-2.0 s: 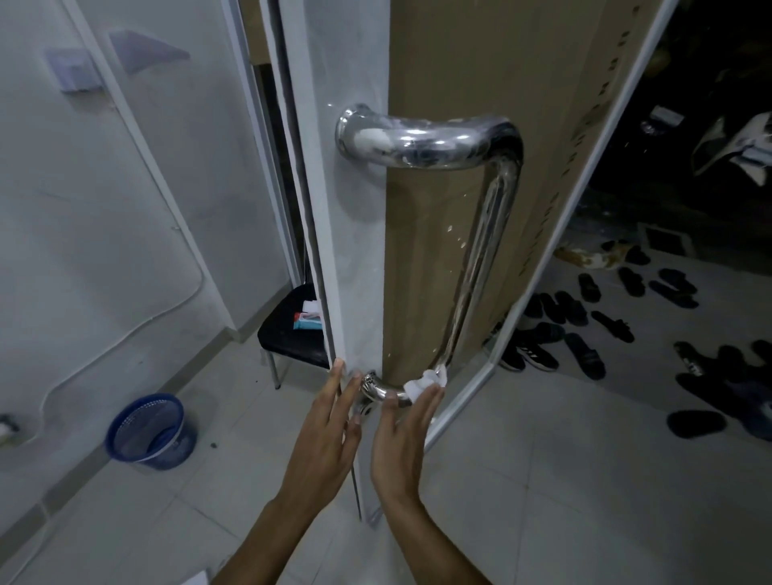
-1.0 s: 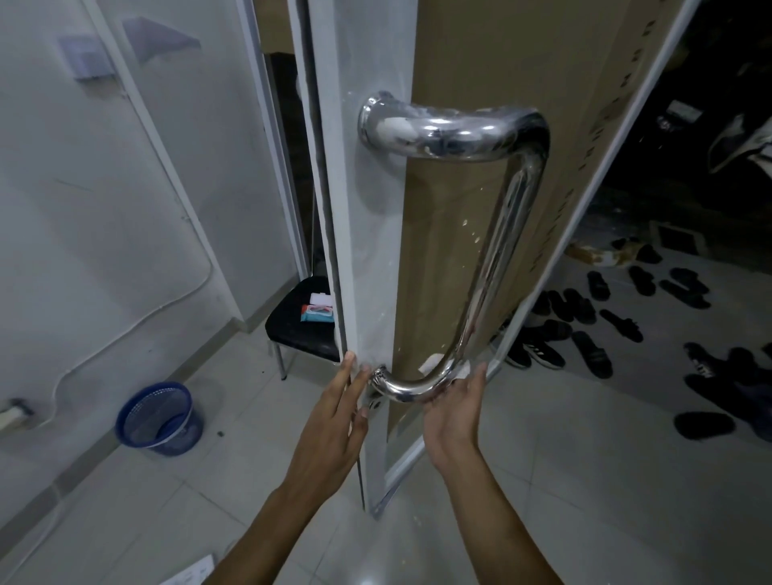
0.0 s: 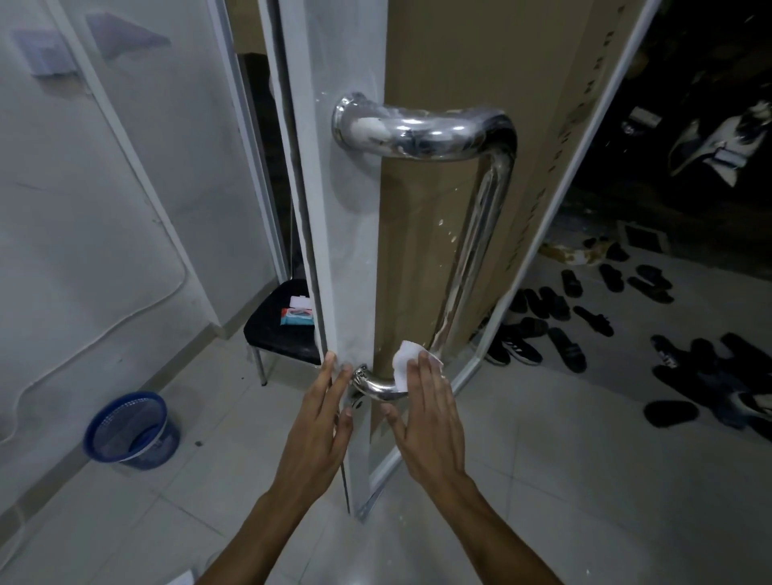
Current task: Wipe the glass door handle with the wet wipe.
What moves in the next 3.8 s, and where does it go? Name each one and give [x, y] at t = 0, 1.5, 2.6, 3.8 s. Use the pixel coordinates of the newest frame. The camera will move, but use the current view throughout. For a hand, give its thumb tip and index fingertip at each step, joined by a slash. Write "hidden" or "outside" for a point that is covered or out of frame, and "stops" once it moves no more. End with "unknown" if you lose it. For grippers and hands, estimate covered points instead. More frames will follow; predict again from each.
white wet wipe: [413, 364] [372, 379] [377, 386] [381, 381]
left hand: [353, 405]/[349, 361] [351, 406]/[351, 362] [324, 377]/[369, 364] [426, 397]/[393, 373]
right hand: [383, 398]/[414, 361] [406, 433]/[370, 388] [437, 398]/[410, 388] [454, 401]/[430, 390]

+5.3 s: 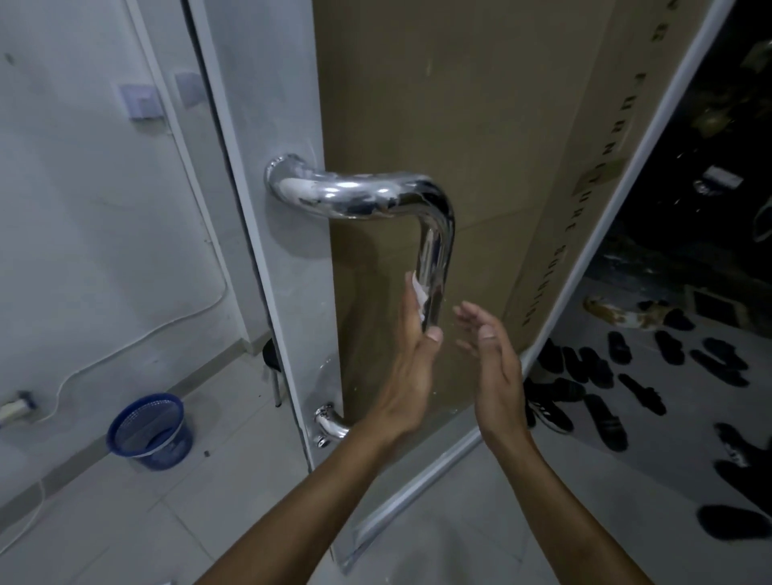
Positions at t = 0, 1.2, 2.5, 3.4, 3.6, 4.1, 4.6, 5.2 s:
white wet wipe: [420, 294] [442, 252] [446, 208] [411, 301] [427, 293] [430, 241] [427, 241] [441, 233]
left hand: [439, 324]/[414, 273] [471, 296]/[436, 233] [361, 269]/[401, 242] [339, 271]/[380, 250] [344, 271]/[386, 253] [355, 265]/[402, 252] [361, 260]/[411, 249] [356, 258]/[404, 259]
right hand: [486, 325]/[463, 302] [514, 276]/[477, 247] [410, 237]/[427, 204] [465, 264]/[398, 279] [436, 316]/[435, 277] [390, 287]/[454, 221] [403, 284]/[451, 211] [475, 213]/[412, 212]

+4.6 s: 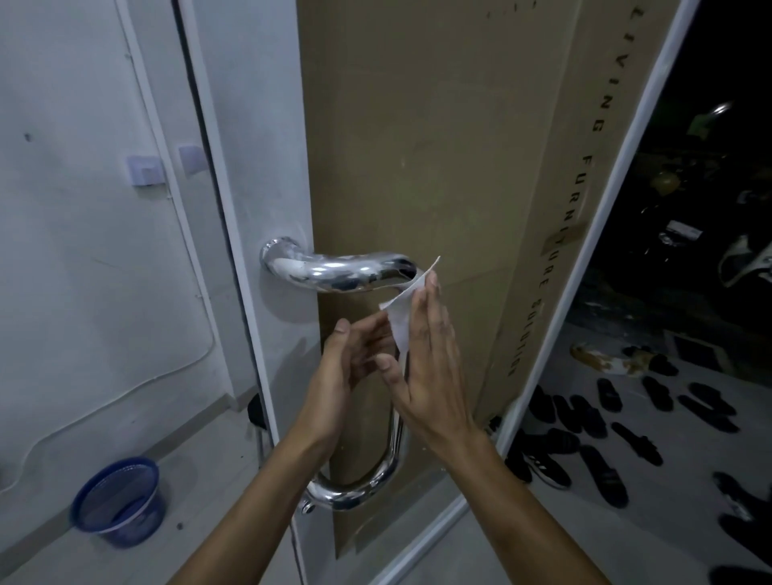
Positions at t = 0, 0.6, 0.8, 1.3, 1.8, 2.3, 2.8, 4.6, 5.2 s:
white wet wipe: [404, 309] [417, 300] [399, 351] [389, 408] [405, 366] [400, 392] [405, 369] [400, 437] [394, 420]
left hand: [345, 326]/[391, 314] [341, 323]/[386, 322] [331, 331]/[374, 334] [332, 348]/[378, 362] [351, 356]/[395, 373] [351, 364]/[382, 376] [408, 418]/[404, 368] [372, 432]/[395, 416] [345, 415]/[384, 423]
right hand: [384, 348]/[425, 282] [445, 285]/[392, 280] [442, 320]/[378, 336] [418, 406]/[398, 386] [372, 397]/[429, 342] [381, 415]/[419, 363] [421, 408]/[422, 361] [407, 485]/[421, 436] [379, 428]/[423, 395]

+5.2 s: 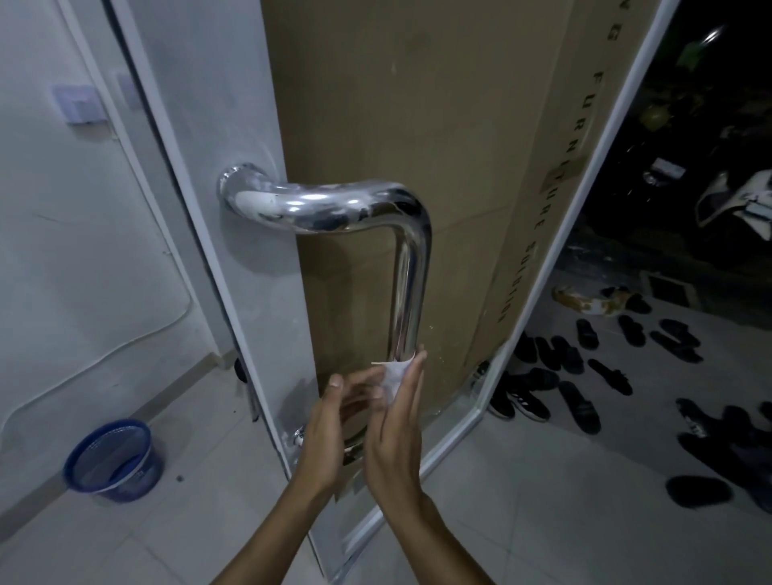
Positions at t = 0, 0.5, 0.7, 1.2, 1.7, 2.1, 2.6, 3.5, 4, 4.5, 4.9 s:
white wet wipe: [393, 378] [401, 355] [407, 300] [391, 293] [398, 264] [394, 280] [416, 247] [401, 334] [407, 317] [428, 282] [420, 276]
left hand: [338, 375]/[381, 380] [320, 341]/[366, 339] [321, 333]/[367, 330] [335, 320]/[389, 322] [335, 312]/[389, 322] [335, 309]/[390, 317] [335, 309]/[391, 321] [334, 320]/[366, 327] [348, 324]/[378, 319] [425, 311]/[407, 248] [489, 287]/[398, 234]
right hand: [377, 387]/[424, 349] [371, 361]/[397, 332] [366, 304]/[405, 270] [364, 329]/[412, 270] [382, 308]/[377, 249] [378, 314]/[412, 254] [429, 249]/[411, 211] [426, 314]/[379, 318] [401, 296]/[413, 262] [400, 278]/[435, 224] [490, 285]/[493, 240]

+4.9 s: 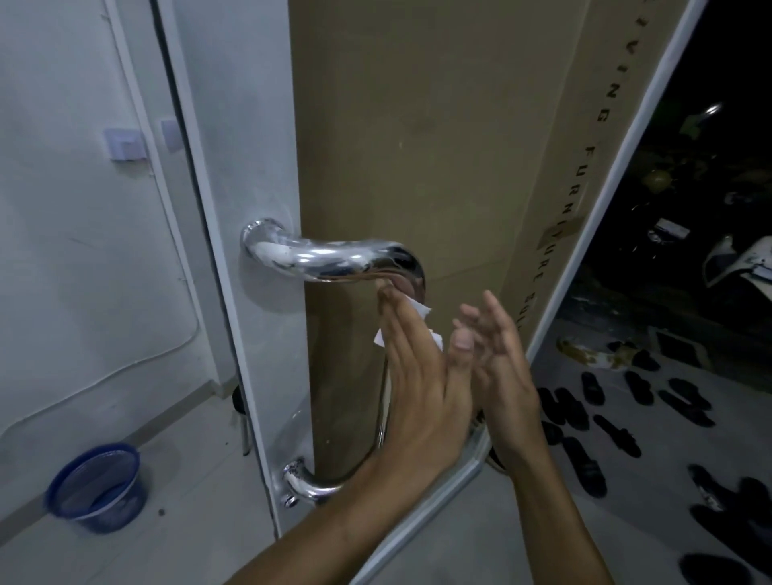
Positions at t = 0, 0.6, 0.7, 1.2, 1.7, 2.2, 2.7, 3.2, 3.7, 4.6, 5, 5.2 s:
white wet wipe: [410, 324] [412, 334] [417, 341] [399, 333] [413, 287] [385, 368] [396, 425] [380, 456] [378, 471] [371, 476] [365, 468] [361, 455]
left hand: [468, 340]/[394, 285] [418, 325]/[401, 276] [410, 340]/[396, 288] [359, 339]/[395, 307] [327, 338]/[363, 315] [334, 357]/[370, 355] [349, 396]/[386, 397] [347, 415]/[381, 427] [341, 424]/[372, 446] [341, 433]/[368, 456] [329, 442]/[358, 461] [323, 450]/[351, 457]
right hand: [479, 335]/[483, 294] [480, 352]/[470, 320] [476, 359]/[465, 327] [374, 376]/[415, 322] [359, 318]/[423, 257] [422, 330]/[369, 361] [396, 426]/[397, 397] [339, 485]/[396, 446] [348, 462]/[374, 440] [376, 477]/[376, 458] [310, 515]/[352, 466] [305, 500]/[338, 462]

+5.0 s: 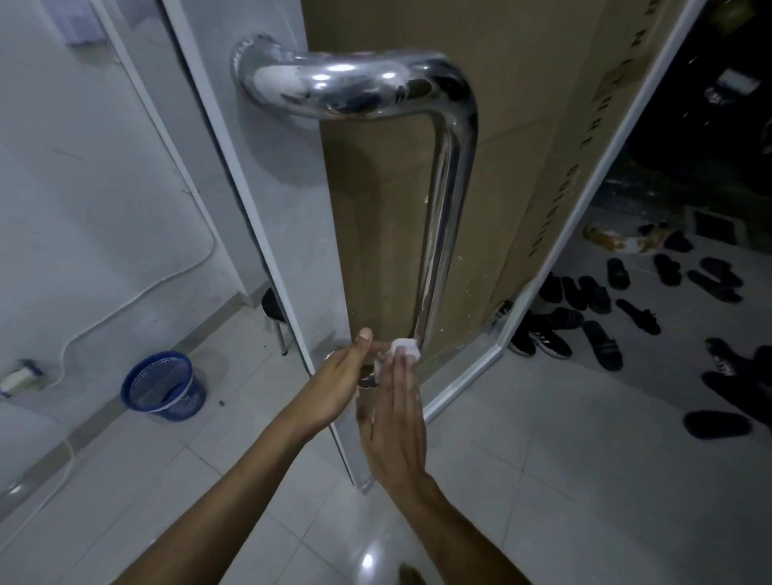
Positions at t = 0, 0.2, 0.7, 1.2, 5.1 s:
white wet wipe: [404, 352] [398, 341] [358, 355] [376, 369] [415, 342]
left hand: [368, 328]/[399, 345] [363, 336]/[391, 342] [336, 364]/[354, 358] [347, 374]/[362, 354] [354, 366]/[369, 352]
right hand: [357, 395]/[391, 351] [349, 383]/[376, 349] [331, 405]/[341, 353] [366, 428]/[365, 374] [396, 337]/[438, 318]

